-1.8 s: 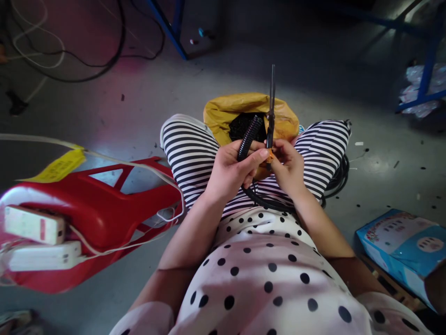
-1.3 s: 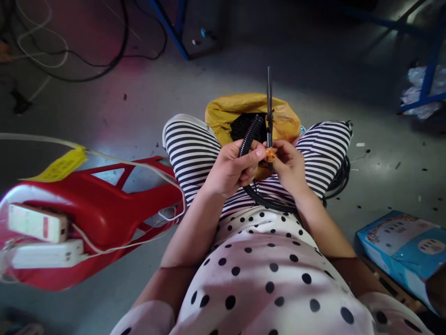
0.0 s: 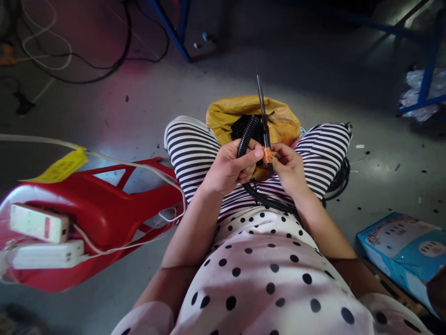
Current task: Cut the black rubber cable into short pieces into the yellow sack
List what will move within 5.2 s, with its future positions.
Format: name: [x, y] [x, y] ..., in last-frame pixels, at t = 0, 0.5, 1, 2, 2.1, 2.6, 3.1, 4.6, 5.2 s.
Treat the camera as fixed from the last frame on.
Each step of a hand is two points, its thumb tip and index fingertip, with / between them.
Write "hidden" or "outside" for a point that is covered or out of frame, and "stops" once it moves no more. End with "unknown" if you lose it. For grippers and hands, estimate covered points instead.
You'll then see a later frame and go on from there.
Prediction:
black scissors with orange-wrapped handle: [265, 127] [263, 128] [264, 129] [266, 127] [262, 130] [259, 161] [267, 160] [291, 142] [282, 155]
long black rubber cable: [256, 195] [256, 195] [256, 197] [256, 197] [256, 195] [254, 188] [253, 188] [250, 185] [249, 188]
left hand: [272, 152]/[259, 154] [272, 151]/[260, 152] [274, 155]/[262, 154] [266, 162]/[258, 152] [263, 150]/[254, 149] [253, 142]/[254, 142] [262, 150]/[256, 146] [238, 125]/[237, 136] [237, 125]/[239, 135]
right hand: [263, 156]/[262, 151] [258, 156]/[260, 153] [256, 159]/[260, 154] [259, 156]/[262, 151] [257, 157]/[264, 152] [265, 174]/[269, 171] [276, 170]/[279, 167] [295, 150]/[271, 156] [303, 158]/[263, 174]

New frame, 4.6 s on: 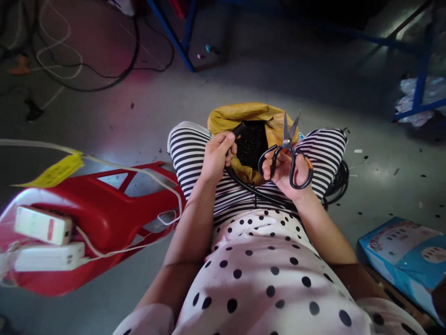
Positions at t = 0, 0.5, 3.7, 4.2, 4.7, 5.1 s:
black scissors with orange-wrapped handle: [287, 147] [279, 159] hidden [300, 128] [279, 131] [277, 131]
long black rubber cable: [249, 188] [248, 191] [248, 190] [250, 190] [265, 192] [268, 191]
left hand: [237, 131]/[236, 141] [237, 131]/[238, 140] [239, 139]/[234, 146] [244, 138]/[236, 146] [278, 148]/[256, 150] [275, 148]/[259, 145]
right hand: [291, 154]/[269, 160] [299, 162]/[261, 177] unknown

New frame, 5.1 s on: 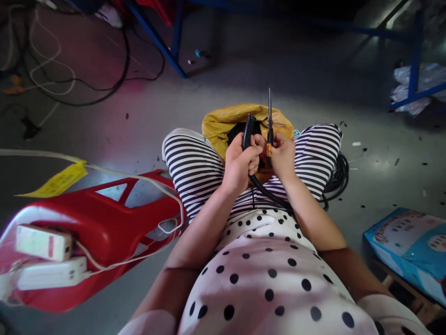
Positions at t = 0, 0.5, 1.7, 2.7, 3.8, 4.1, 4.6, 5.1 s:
black scissors with orange-wrapped handle: [270, 130] [272, 129] [262, 148] [257, 156] [254, 158] stops
long black rubber cable: [264, 192] [264, 192] [248, 192] stops
left hand: [268, 148]/[252, 146] [272, 155]/[249, 150] [222, 130]/[219, 140] [236, 143]/[237, 141] [238, 144]/[240, 141] [238, 144]/[241, 141] [241, 146]/[244, 143] [244, 153]/[249, 150]
right hand: [255, 135]/[266, 147] [254, 133]/[267, 146] [245, 153]/[256, 158] [250, 156]/[258, 164] [245, 164]/[258, 168] [245, 163]/[258, 167] [244, 160]/[255, 167] [243, 157]/[252, 166]

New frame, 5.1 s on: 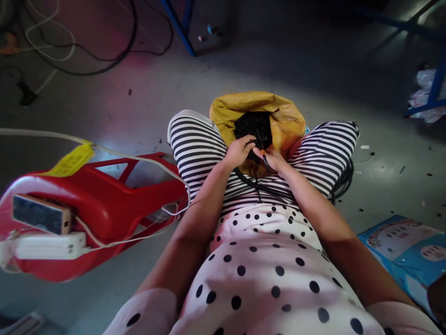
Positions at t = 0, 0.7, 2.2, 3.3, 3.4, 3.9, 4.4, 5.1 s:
left hand: [253, 144]/[258, 142] [251, 143]/[252, 143] [247, 137]/[248, 138] [241, 124]/[237, 127] [241, 123]/[237, 127] [241, 124]/[237, 129] [250, 132]/[247, 132] [250, 137]/[251, 135]
right hand: [251, 149]/[259, 159] [250, 150]/[263, 163] [256, 143]/[262, 158] [262, 150]/[255, 164] [268, 151]/[256, 167] [277, 152]/[260, 168] [253, 153]/[263, 161] [253, 151]/[263, 160]

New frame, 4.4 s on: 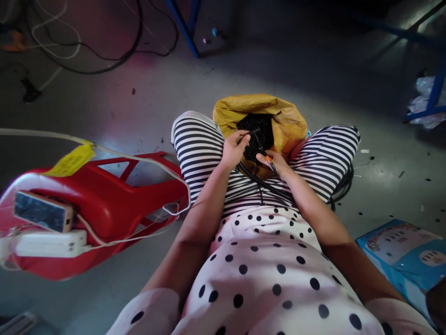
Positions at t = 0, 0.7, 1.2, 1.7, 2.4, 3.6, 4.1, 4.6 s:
left hand: [253, 133]/[249, 134] [253, 139]/[254, 137] [253, 140]/[255, 139] [256, 149]/[260, 147] [253, 146]/[254, 151] [243, 137]/[245, 140] [248, 132]/[247, 133] unknown

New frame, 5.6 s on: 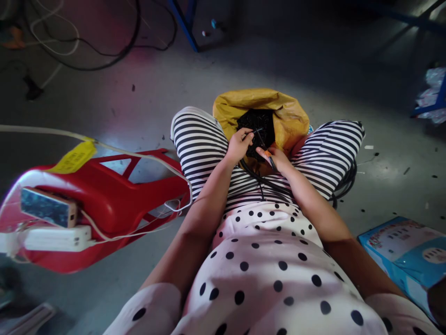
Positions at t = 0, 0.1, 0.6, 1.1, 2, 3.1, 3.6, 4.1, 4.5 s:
left hand: [252, 135]/[254, 133] [252, 135]/[254, 133] [254, 136]/[256, 135] [254, 137]/[257, 136] [257, 146]/[262, 146] [253, 140]/[254, 142] unknown

